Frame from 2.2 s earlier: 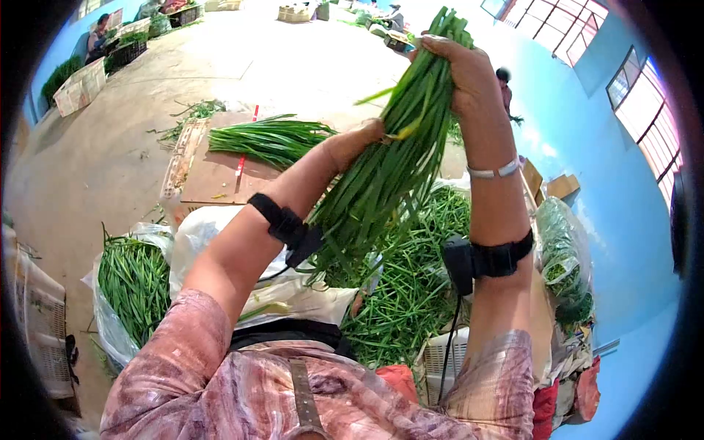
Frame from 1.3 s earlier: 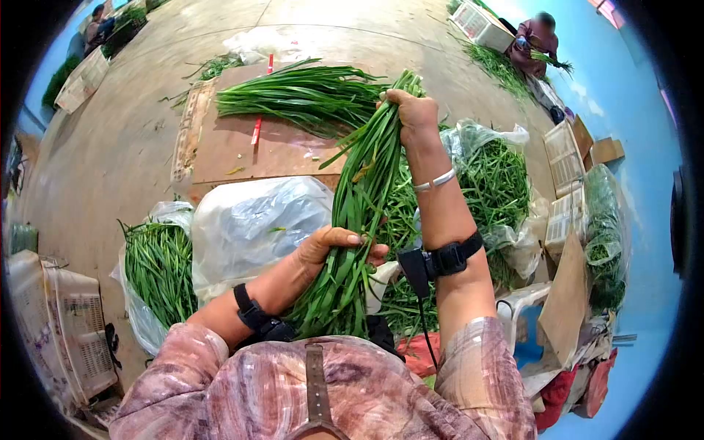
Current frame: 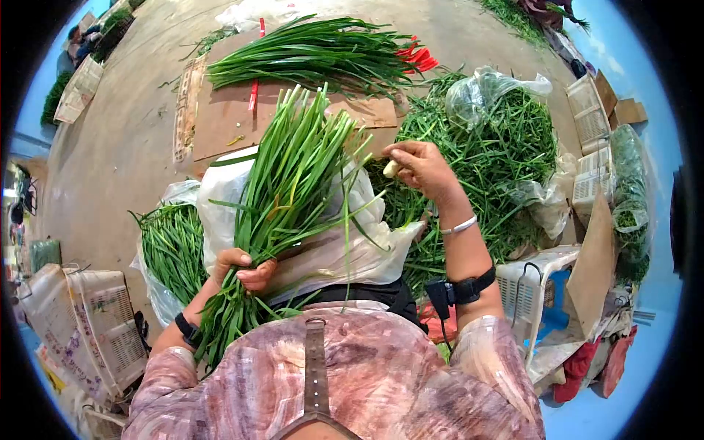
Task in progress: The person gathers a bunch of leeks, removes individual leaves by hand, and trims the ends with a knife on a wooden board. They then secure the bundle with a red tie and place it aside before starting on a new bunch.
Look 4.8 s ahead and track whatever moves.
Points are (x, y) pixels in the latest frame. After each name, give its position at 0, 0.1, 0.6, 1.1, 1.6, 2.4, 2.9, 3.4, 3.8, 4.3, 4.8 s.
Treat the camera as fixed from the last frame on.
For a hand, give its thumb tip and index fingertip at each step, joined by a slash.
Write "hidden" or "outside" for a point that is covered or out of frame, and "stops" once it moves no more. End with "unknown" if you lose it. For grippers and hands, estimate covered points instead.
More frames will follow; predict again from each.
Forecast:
left hand: (247, 255)/(259, 269) (247, 254)/(261, 270) (246, 254)/(261, 269) (263, 249)/(276, 262) (274, 256)/(284, 258) (280, 262)/(289, 256) (275, 265)/(291, 254) (269, 263)/(290, 253) (266, 260)/(290, 247) (269, 264)/(291, 252) (273, 262)/(287, 256)
right hand: (394, 149)/(386, 152) (403, 146)/(406, 142) (372, 152)/(367, 157) (372, 159)/(368, 162) (362, 108)/(369, 99) (343, 90)/(349, 90) (468, 81)/(473, 78) (345, 132)/(349, 134) (399, 87)/(394, 82) (352, 143)/(348, 140) (414, 101)/(412, 101)

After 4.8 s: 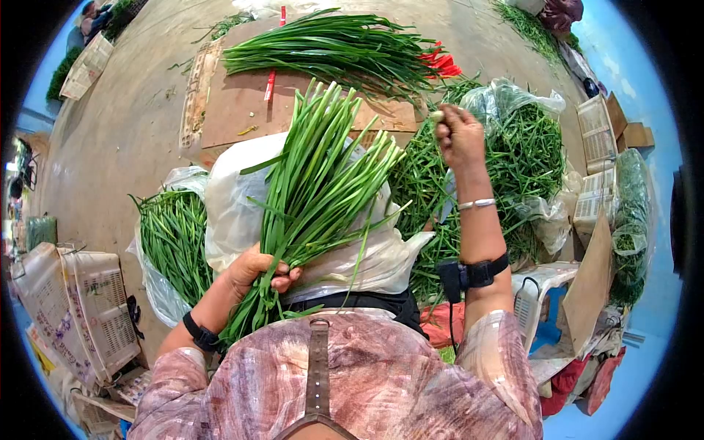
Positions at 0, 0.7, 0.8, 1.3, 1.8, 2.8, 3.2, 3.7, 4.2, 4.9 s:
bunch of green leeks: (301, 209) (296, 215) (300, 215) (303, 214) (295, 213) (288, 204) (287, 206) (282, 211) (282, 208) (280, 202)
left hand: (283, 263)/(297, 257) (280, 268)/(293, 264) (283, 265)/(294, 265) (286, 263)/(299, 258) (278, 268)/(295, 253) (249, 249)/(278, 258) (272, 242)/(285, 252) (268, 241)/(288, 241) (258, 237)/(280, 237) (250, 248)/(261, 257)
right hand: (438, 109)/(436, 109) (405, 159)/(395, 149) (409, 164)/(401, 155) (501, 161)/(509, 152) (390, 156)/(390, 157) (401, 145)/(397, 126) (411, 156)/(407, 149) (384, 162)/(384, 166) (386, 148)/(383, 145) (354, 114)/(344, 109)

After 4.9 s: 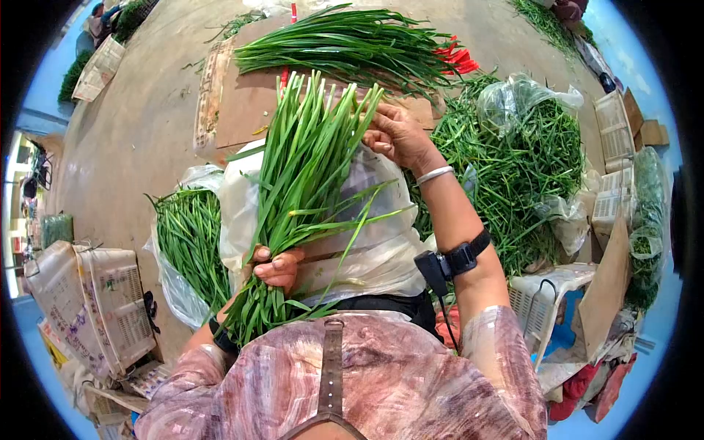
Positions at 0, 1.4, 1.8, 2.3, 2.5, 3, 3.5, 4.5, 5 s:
bunch of green leeks: (294, 203) (290, 208) (290, 210) (296, 210) (298, 209) (294, 218) (309, 211) (307, 208) (308, 220)
left hand: (264, 250)/(274, 259) (267, 249)/(287, 259) (265, 251)/(300, 255) (275, 254)/(314, 251) (285, 256)/(312, 256) (271, 249)/(323, 239) (281, 254)/(320, 247) (291, 261)/(313, 246) (293, 264)/(317, 239)
right hand: (369, 112)/(359, 107) (467, 171)/(462, 164) (394, 211)/(391, 199) (499, 211)/(512, 196) (432, 152)/(434, 144) (396, 147)/(393, 139) (399, 155)/(408, 126) (454, 146)/(465, 135) (425, 157)/(420, 139)

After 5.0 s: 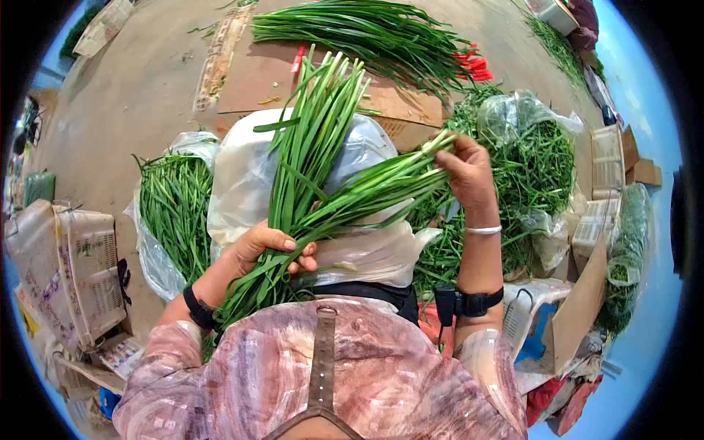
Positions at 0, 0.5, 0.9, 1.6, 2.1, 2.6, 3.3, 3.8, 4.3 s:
bunch of green leeks: (311, 198) (311, 203) (318, 192) (324, 194) (322, 195) (324, 195) (332, 194) (334, 199) (332, 202)
left hand: (292, 241)/(316, 219) (303, 247)/(320, 227) (312, 260)/(324, 228) (289, 244)/(298, 202) (283, 250)/(293, 205) (282, 250)/(294, 207) (288, 253)/(302, 206) stops
right hand: (436, 152)/(432, 135) (462, 156)/(460, 149) (382, 71)/(378, 79) (436, 192)/(447, 145) (463, 184)/(463, 156) (419, 165)/(416, 154) (480, 142)/(480, 146) (460, 108)/(447, 98) (482, 107)/(470, 101)

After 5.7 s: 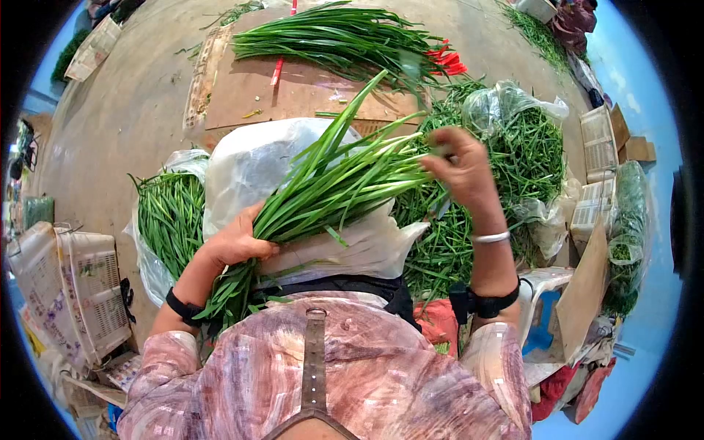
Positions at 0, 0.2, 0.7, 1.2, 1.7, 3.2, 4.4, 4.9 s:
bunch of green leeks: (313, 198) (308, 198) (309, 199) (309, 199) (291, 194) (272, 196) (257, 200) (240, 208)
left hand: (276, 249)/(289, 204) (274, 249)/(286, 207) (274, 246)/(286, 213) (269, 242)/(281, 188) (251, 206)/(271, 171) (245, 206)/(255, 160) (235, 205)/(239, 172) (225, 205)/(221, 170)
right hand: (425, 152)/(430, 137) (386, 165)/(383, 147) (518, 137)/(509, 140) (421, 165)/(425, 155) (413, 226)/(406, 222) (390, 185)/(389, 178) (336, 188)/(322, 158) (327, 189)/(317, 180)

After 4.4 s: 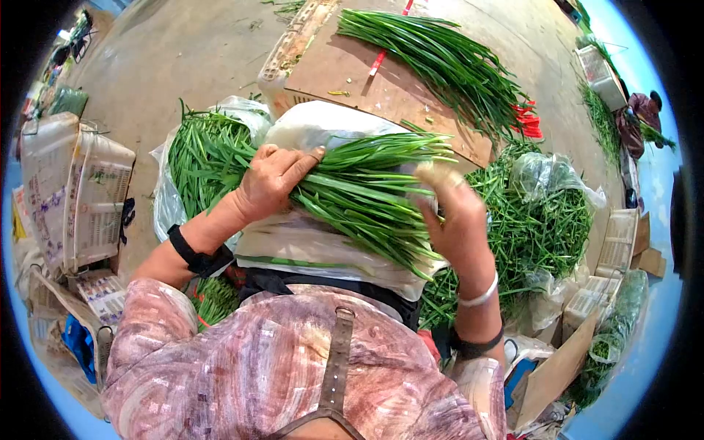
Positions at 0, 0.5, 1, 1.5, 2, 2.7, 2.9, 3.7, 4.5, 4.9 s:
bunch of green leeks: (328, 181) (310, 183) (305, 151) (427, 89) (559, 163) (470, 102) (425, 88) (426, 73) (431, 85) (433, 87)
left hand: (301, 177)/(322, 147) (291, 173)/(307, 138) (300, 132)/(340, 84) (449, 66)/(500, 78) (502, 123)/(502, 96) (413, 121)/(449, 139) (410, 107)/(438, 119) (413, 115)/(435, 120) (417, 103)/(446, 121) (440, 124)/(447, 134)
right hand: (414, 204)/(416, 172) (402, 200)/(398, 189) (336, 200)/(353, 102) (404, 94)/(413, 57) (609, 151)/(597, 112) (495, 53)/(470, 40) (461, 65)/(453, 77) (426, 136)/(427, 125) (524, 140)/(513, 137) (456, 123)/(445, 135)

